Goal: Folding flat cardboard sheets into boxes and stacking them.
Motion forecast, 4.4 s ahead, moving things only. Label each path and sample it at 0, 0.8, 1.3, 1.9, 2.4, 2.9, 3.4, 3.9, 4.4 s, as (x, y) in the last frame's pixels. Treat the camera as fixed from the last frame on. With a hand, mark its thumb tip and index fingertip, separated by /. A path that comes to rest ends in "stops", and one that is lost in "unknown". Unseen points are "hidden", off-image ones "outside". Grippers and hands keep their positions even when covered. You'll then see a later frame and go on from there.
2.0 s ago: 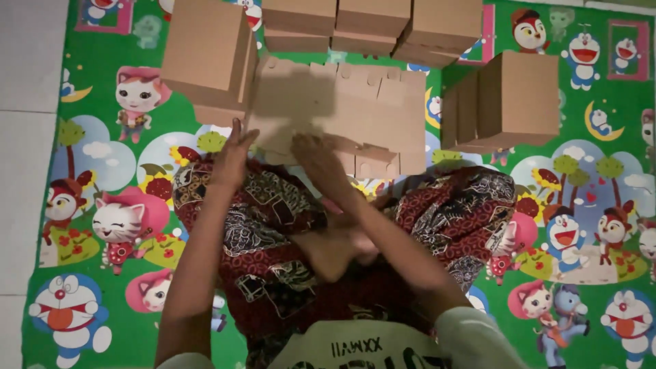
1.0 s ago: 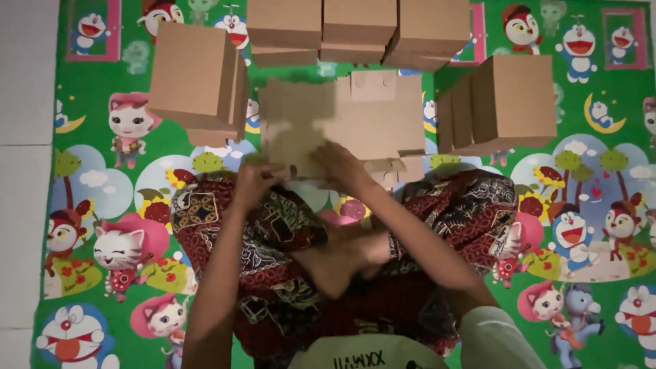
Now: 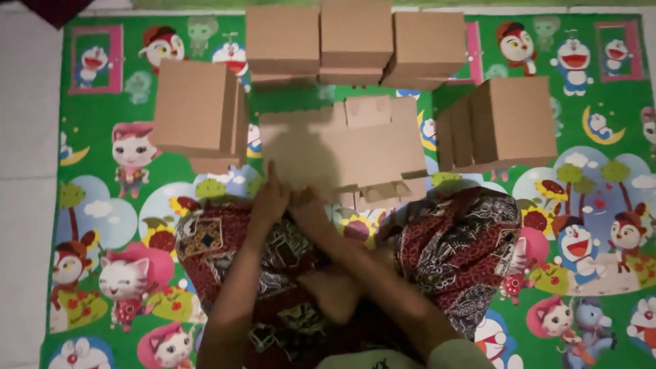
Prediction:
left hand: (287, 187)/(271, 164) (279, 176)/(275, 170) (376, 155)/(375, 113) (360, 183)/(363, 156) (336, 154)/(332, 121) (318, 184)/(324, 154) (324, 187)/(329, 154) (331, 178)/(321, 146) (331, 178)/(326, 145)
right hand: (293, 203)/(290, 197) (354, 207)/(348, 187) (405, 174)/(398, 118) (383, 159)/(385, 147) (368, 183)/(366, 149) (366, 184)/(362, 146) (353, 170)/(358, 127) (352, 168)/(342, 140) (333, 178)/(331, 147)

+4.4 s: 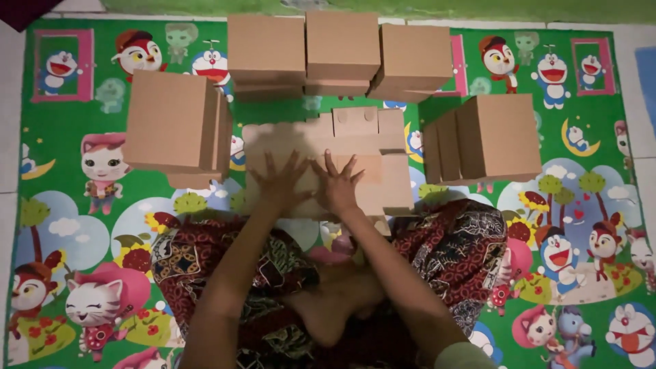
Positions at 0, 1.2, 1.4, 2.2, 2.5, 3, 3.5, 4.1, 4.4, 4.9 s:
brown cardboard box blank: (320, 184) (325, 190) (322, 185) (350, 182) (335, 201) (329, 210) (327, 213) (364, 161) (327, 181) (318, 189)
left hand: (313, 195)/(308, 160) (410, 215)/(411, 187) (413, 206)/(409, 205) (370, 207)/(370, 189) (373, 228)/(370, 209) (373, 232)/(364, 222) (374, 238)/(366, 228) (469, 201)/(461, 187) (360, 218)/(352, 212) (335, 240)/(320, 211)
right hand: (315, 195)/(313, 163) (368, 249)/(375, 255) (377, 239)/(378, 246) (404, 214)/(403, 209) (388, 212)/(387, 211) (379, 224)/(379, 226) (380, 235)/(383, 229) (445, 221)/(458, 198) (401, 238)/(394, 237) (378, 201)/(379, 195)

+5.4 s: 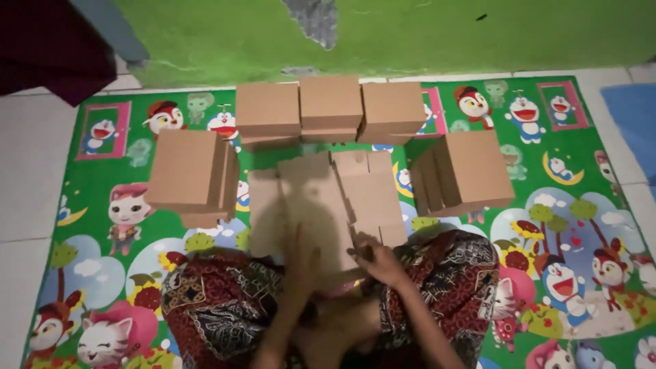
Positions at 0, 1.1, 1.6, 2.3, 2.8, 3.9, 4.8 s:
brown cardboard box blank: (316, 220) (309, 225) (306, 228) (306, 226) (303, 224) (301, 215) (310, 214)
left hand: (318, 252)/(302, 226) (358, 277)/(351, 273) (352, 279)/(357, 271) (347, 281)/(348, 264) (358, 266)/(352, 256) (348, 253)/(349, 251) (329, 211)/(327, 214)
right hand: (358, 260)/(359, 250) (356, 272)/(359, 266) (358, 258)/(366, 246) (360, 262)/(360, 263) (359, 264)/(357, 260) (352, 260)/(353, 251) (354, 238)/(354, 237)

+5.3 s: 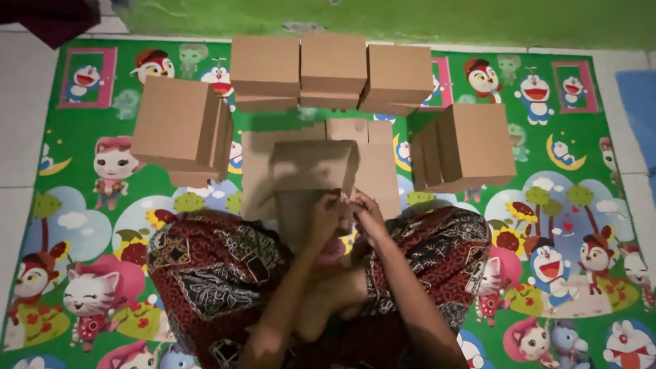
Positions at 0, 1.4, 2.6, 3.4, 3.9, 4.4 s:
brown cardboard box blank: (313, 190) (312, 181) (336, 172) (328, 166) (314, 163) (306, 169)
left hand: (340, 200)/(340, 200) (348, 203)/(343, 196) (346, 212)/(347, 202) (341, 221)/(342, 187) (306, 211)/(300, 184) (268, 221)/(267, 193)
right hand: (347, 198)/(349, 199) (347, 201)/(348, 202) (348, 200)/(356, 204) (348, 197)/(352, 202) (339, 198)/(343, 191) (339, 209)/(338, 188)

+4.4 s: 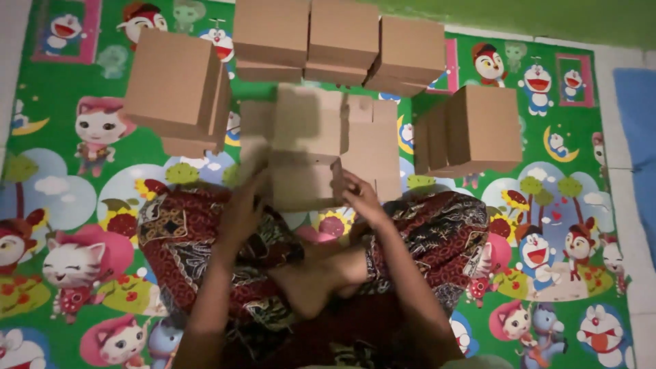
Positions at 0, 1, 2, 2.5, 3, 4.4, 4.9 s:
brown cardboard box blank: (308, 151) (310, 163) (314, 198) (311, 201) (312, 197) (314, 190) (317, 196)
left hand: (266, 203)/(266, 174) (283, 199)/(288, 194) (350, 213)/(348, 214) (350, 219)/(353, 220) (346, 217)/(346, 214) (356, 200)/(354, 201) (347, 200)/(339, 198)
right hand: (340, 194)/(339, 172) (314, 213)/(314, 195) (358, 185)/(363, 169) (367, 197)/(365, 167) (376, 189)/(388, 172) (360, 202)/(360, 198) (358, 198)/(359, 195)

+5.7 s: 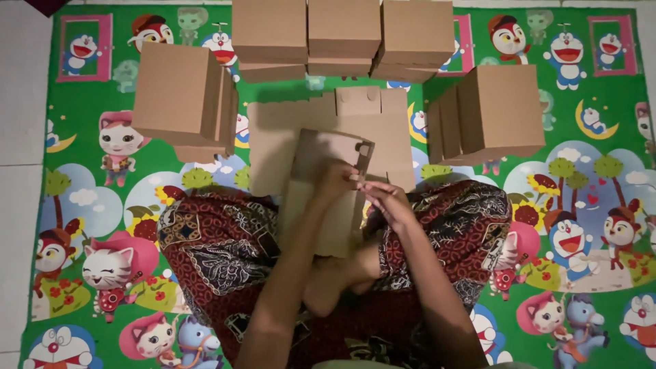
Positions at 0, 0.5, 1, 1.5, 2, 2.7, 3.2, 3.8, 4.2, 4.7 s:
brown cardboard box blank: (326, 188) (319, 169) (324, 151) (330, 136) (352, 129) (344, 133) (345, 129) (334, 137) (330, 133) (333, 144)
left hand: (362, 188)/(357, 174) (370, 184)/(368, 188) (346, 176)/(338, 180) (317, 183)/(320, 173) (315, 230)/(319, 223) (316, 230)/(324, 226) (319, 231)/(324, 226) (319, 220)/(322, 213) (323, 185)/(320, 177) (323, 220)/(317, 192)
right hand: (365, 187)/(367, 182) (365, 195)/(364, 180) (374, 187)/(366, 184) (358, 190)/(356, 193) (338, 191)/(341, 190) (343, 193)/(343, 187) (340, 181)/(342, 164) (366, 161)/(387, 131) (352, 177)/(358, 156) (378, 111)/(375, 108)

